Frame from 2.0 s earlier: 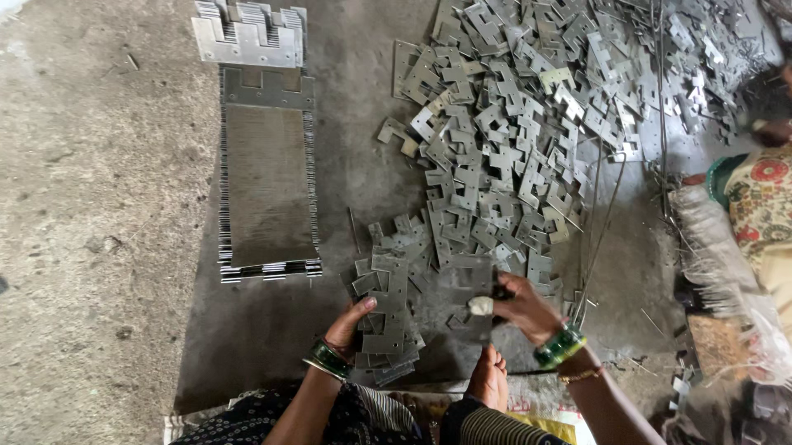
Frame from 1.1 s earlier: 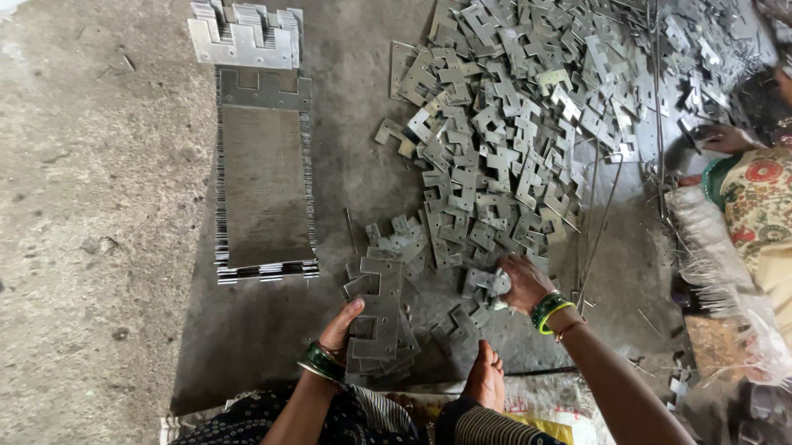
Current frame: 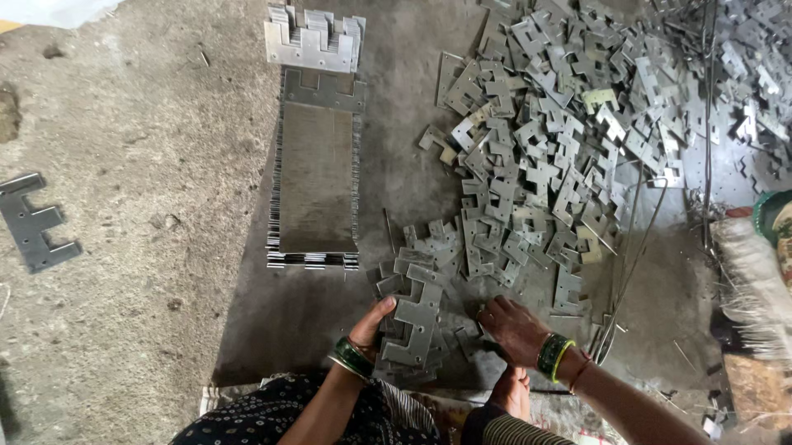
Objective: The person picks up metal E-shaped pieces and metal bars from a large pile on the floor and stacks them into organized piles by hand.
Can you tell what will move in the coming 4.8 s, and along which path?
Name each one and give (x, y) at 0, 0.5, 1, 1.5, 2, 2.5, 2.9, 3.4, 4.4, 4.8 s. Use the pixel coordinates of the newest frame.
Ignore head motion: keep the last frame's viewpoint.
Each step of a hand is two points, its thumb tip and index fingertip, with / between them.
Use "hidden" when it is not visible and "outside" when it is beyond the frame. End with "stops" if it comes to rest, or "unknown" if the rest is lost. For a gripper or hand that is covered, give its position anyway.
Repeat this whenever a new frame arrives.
stack of E-shaped metal plates: (412, 321) (410, 315) (416, 321) (422, 292) (326, 208) (325, 215) (325, 204) (323, 212) (316, 204) (319, 174)
left hand: (392, 299)/(413, 301) (388, 292)/(412, 297) (398, 297)/(414, 294) (425, 283)/(424, 261) (358, 223)/(332, 203) (332, 186)/(296, 191) (266, 154)/(307, 152) (300, 170)/(299, 170) (319, 162)/(305, 165) (361, 266)/(344, 250)
right hand: (501, 339)/(486, 315) (503, 343)/(490, 314) (502, 308)/(476, 270) (459, 290)/(455, 249) (348, 229)/(402, 155) (352, 237)/(361, 183) (325, 235)/(354, 169) (335, 238)/(332, 174) (343, 226)/(331, 169) (349, 203)/(338, 145)

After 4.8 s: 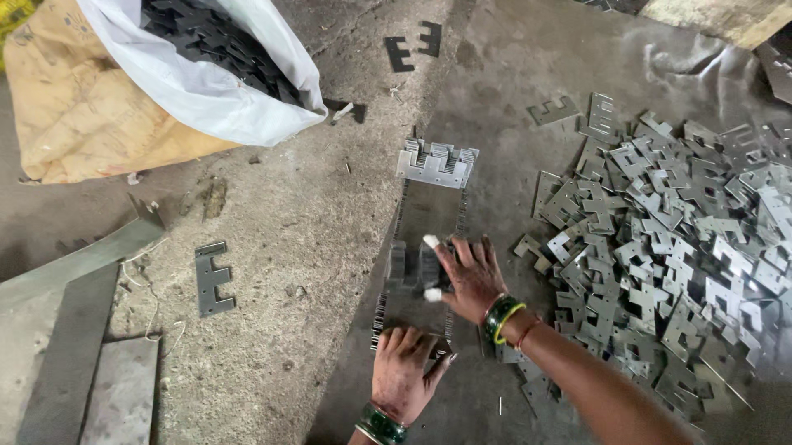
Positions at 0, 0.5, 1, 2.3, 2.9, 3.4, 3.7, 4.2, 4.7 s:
stack of E-shaped metal plates: (418, 266) (440, 175) stops
long bent metal rod: outside outside outside outside outside outside (727, 274) (655, 155) (630, 264)
left hand: (446, 361)/(432, 341) (444, 342)/(430, 317) (383, 128)/(385, 131) outside outside outside/(496, 426) (423, 421)/(444, 381) (449, 390)/(454, 378) (443, 394)/(450, 379)
right hand: (439, 295)/(438, 243) (445, 212)/(485, 167) (446, 200)/(489, 149) outside outside (733, 439)/(757, 439) (683, 350)/(698, 342) (618, 197)/(642, 197) (622, 344)/(633, 324)

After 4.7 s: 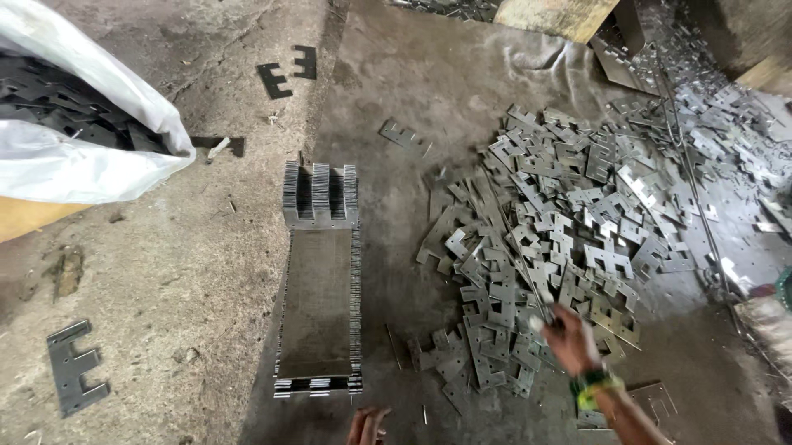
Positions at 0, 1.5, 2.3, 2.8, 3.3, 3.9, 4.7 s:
long bent metal rod: (514, 247) (483, 317) (541, 213) (526, 279) (570, 313) (566, 372) (698, 308)
left hand: (385, 413)/(390, 395) (386, 435)/(394, 411) (372, 433)/(381, 414) (369, 427)/(376, 409) (391, 436)/(394, 413) outside/(407, 423) (381, 428)/(378, 414)
right hand: (535, 318)/(540, 297) (578, 390)/(575, 367) (562, 279)/(575, 263) (536, 368)/(543, 340) (578, 397)/(593, 371) outside/(579, 444) (666, 337)/(689, 340)

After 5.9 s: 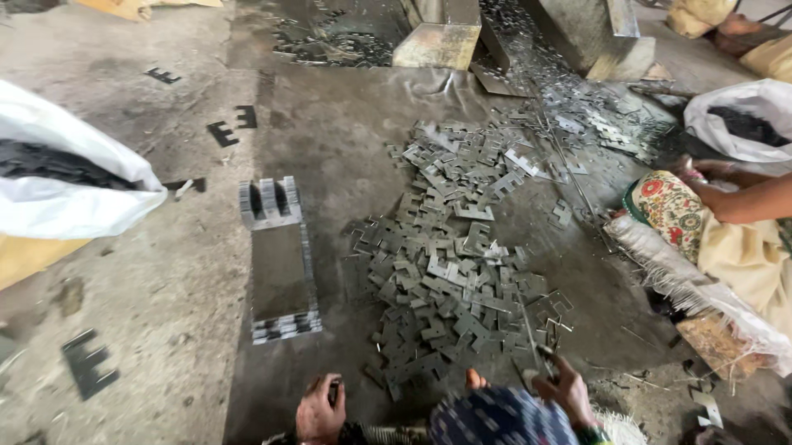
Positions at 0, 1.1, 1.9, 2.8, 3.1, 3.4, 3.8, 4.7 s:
long bent metal rod: (530, 334) hidden hidden (616, 316) stops
small bunch of E-shaped metal plates: hidden hidden hidden (419, 265) (418, 304) (417, 306) (407, 308) (416, 302)
left hand: (341, 382)/(337, 377) (452, 292)/(444, 283) (393, 325)/(380, 305) (419, 245)/(413, 256) (406, 275)/(403, 291) (400, 278)/(406, 285) (391, 283)/(395, 288) (412, 301)/(413, 282)
right hand: (531, 377)/(542, 346) (551, 365)/(548, 339) (517, 311)/(500, 289) (455, 302)/(452, 281) (463, 280)/(463, 270) (464, 333)/(463, 305) (462, 320)/(460, 301) (474, 299)/(466, 283)

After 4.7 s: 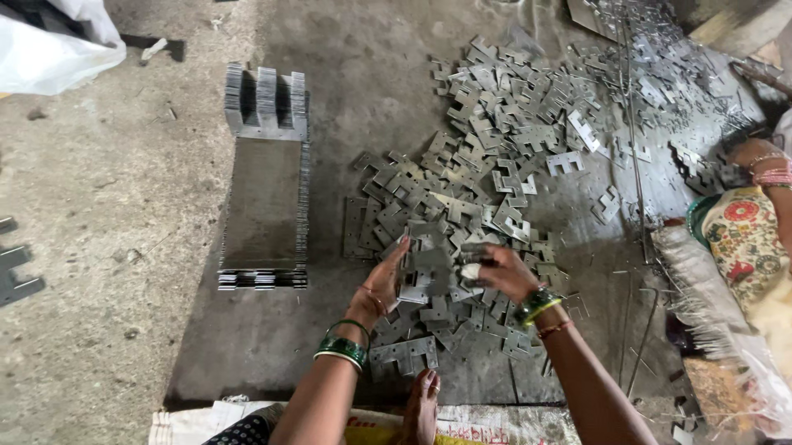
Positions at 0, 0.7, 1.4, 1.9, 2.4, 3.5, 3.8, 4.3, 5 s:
small bunch of E-shaped metal plates: (418, 266) (397, 256) (404, 272) (397, 266) (399, 274) (377, 263) (370, 262) (372, 266) (385, 272)
left hand: (416, 268)/(419, 239) (370, 228)/(386, 229) (384, 233)/(400, 250) (374, 230)/(387, 243) (377, 233)/(377, 253) (346, 223)/(382, 238) (335, 220)/(361, 231) (340, 226)/(360, 241) (365, 227)/(384, 243)
right hand: (480, 273)/(476, 253) (462, 267)/(480, 261) (490, 296)/(479, 270) (489, 305)/(485, 285) (454, 280)/(478, 260) (424, 255)/(425, 229) (425, 215)/(424, 187) (430, 235)/(421, 214) (464, 249)/(461, 238)

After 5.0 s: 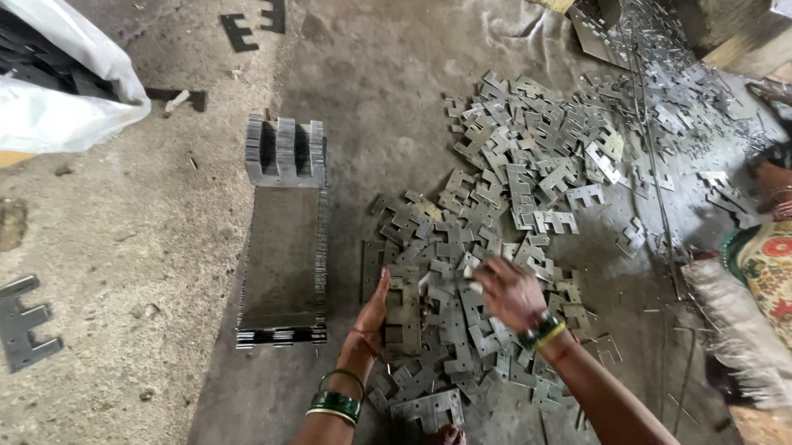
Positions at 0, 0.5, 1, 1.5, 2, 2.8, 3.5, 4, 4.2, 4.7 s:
small bunch of E-shaped metal plates: (403, 314) (418, 316) (409, 306) (403, 315) (397, 303) (399, 306) (394, 301) (400, 297) (397, 302) (397, 294)
left hand: (383, 268)/(401, 281) (391, 272)/(405, 282) (384, 273)/(386, 268) (388, 271)/(394, 274) (381, 271)/(386, 276) (378, 269)/(388, 275) (367, 265)/(378, 269) (389, 279)/(380, 283) (387, 283)/(387, 278) (374, 272)/(379, 277)
right hand: (485, 287)/(481, 275) (507, 335)/(496, 315) (467, 312)/(476, 291) (464, 291)/(460, 275) (458, 284)/(464, 266) (469, 304)/(467, 289) (460, 279)/(447, 266) (447, 297)/(445, 284) (433, 324)/(439, 304) (443, 281)/(450, 281)

